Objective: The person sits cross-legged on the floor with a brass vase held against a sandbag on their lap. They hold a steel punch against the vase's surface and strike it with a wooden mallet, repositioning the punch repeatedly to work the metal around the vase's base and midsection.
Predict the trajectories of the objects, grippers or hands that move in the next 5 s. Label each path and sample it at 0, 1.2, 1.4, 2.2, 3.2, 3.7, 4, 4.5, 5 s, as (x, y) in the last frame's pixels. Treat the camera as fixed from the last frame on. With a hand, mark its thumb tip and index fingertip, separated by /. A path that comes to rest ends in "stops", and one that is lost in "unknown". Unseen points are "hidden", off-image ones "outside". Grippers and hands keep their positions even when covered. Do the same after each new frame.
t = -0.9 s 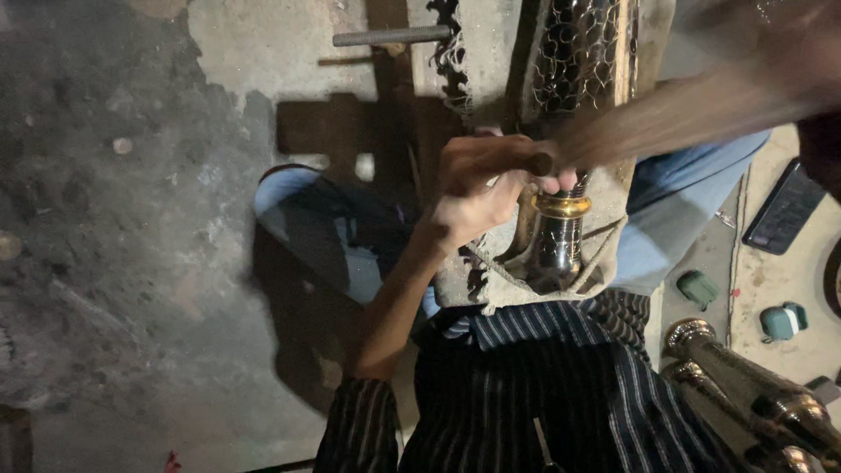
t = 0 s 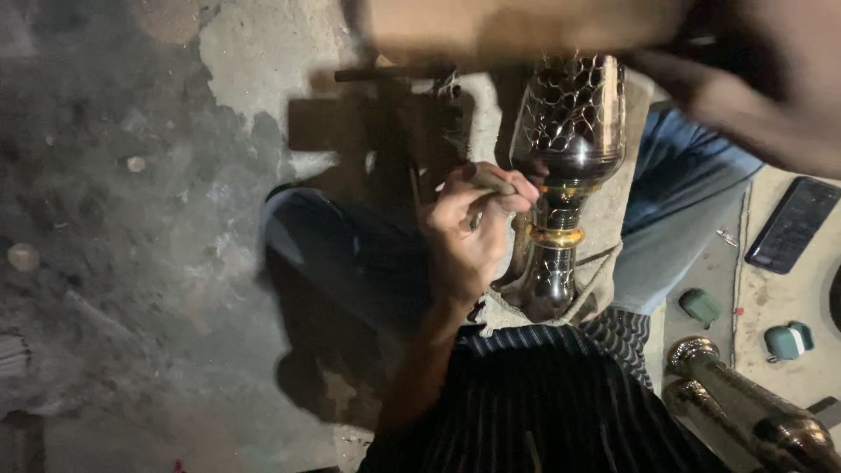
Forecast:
steel punch: (497, 185) (546, 243) (559, 242) (579, 252) (572, 243) (575, 249) (590, 251) (610, 250) (569, 242)
wooden mallet: (565, 24) (767, 149) (778, 152) (700, 196) (681, 129) (666, 182) (693, 223) (828, 135) (724, 151)
left hand: (514, 189)/(520, 200) (562, 275)/(556, 261) (559, 269)/(561, 256) (566, 265)/(577, 254) (571, 265)/(567, 243) (567, 260)/(578, 231) (576, 263)/(601, 234) (598, 266)/(623, 225) (575, 269)/(569, 249)
right hand: (675, 77)/(620, 18) (687, 148)/(732, 135) (719, 154)/(759, 122) (740, 237)/(712, 165) (718, 167)/(690, 75) (762, 241)/(696, 158) (690, 263)/(679, 188) (732, 199)/(797, 137) (729, 209)/(701, 138)

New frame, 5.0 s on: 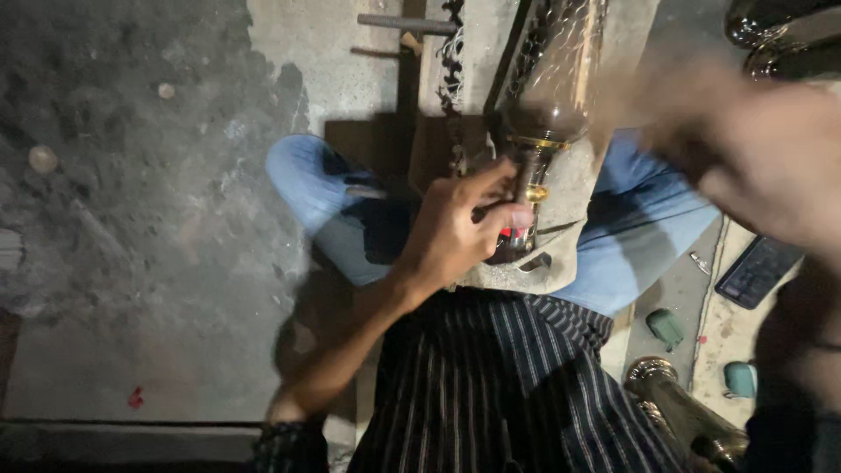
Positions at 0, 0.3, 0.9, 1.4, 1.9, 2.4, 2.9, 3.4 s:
steel punch: (523, 184) (511, 185) (532, 187) (574, 196) (580, 201) (572, 194) (547, 187) (571, 190)
wooden mallet: (657, 112) (584, 138) (634, 150) (672, 181) (681, 178) (712, 151) (688, 96) (681, 126)
left hand: (524, 209)/(523, 191) (523, 210)/(523, 186) (526, 209)/(532, 194) (566, 219)/(568, 197) (569, 225)/(581, 198) (563, 218)/(571, 185) (546, 213)/(546, 171) (565, 212)/(573, 178)
right hand: (659, 170)/(638, 95) (678, 187)/(603, 113) (678, 187)/(627, 118) (641, 213)/(674, 151) (643, 221)/(670, 162) (655, 190)/(715, 132) (655, 157)/(663, 120) (663, 175)/(693, 91)

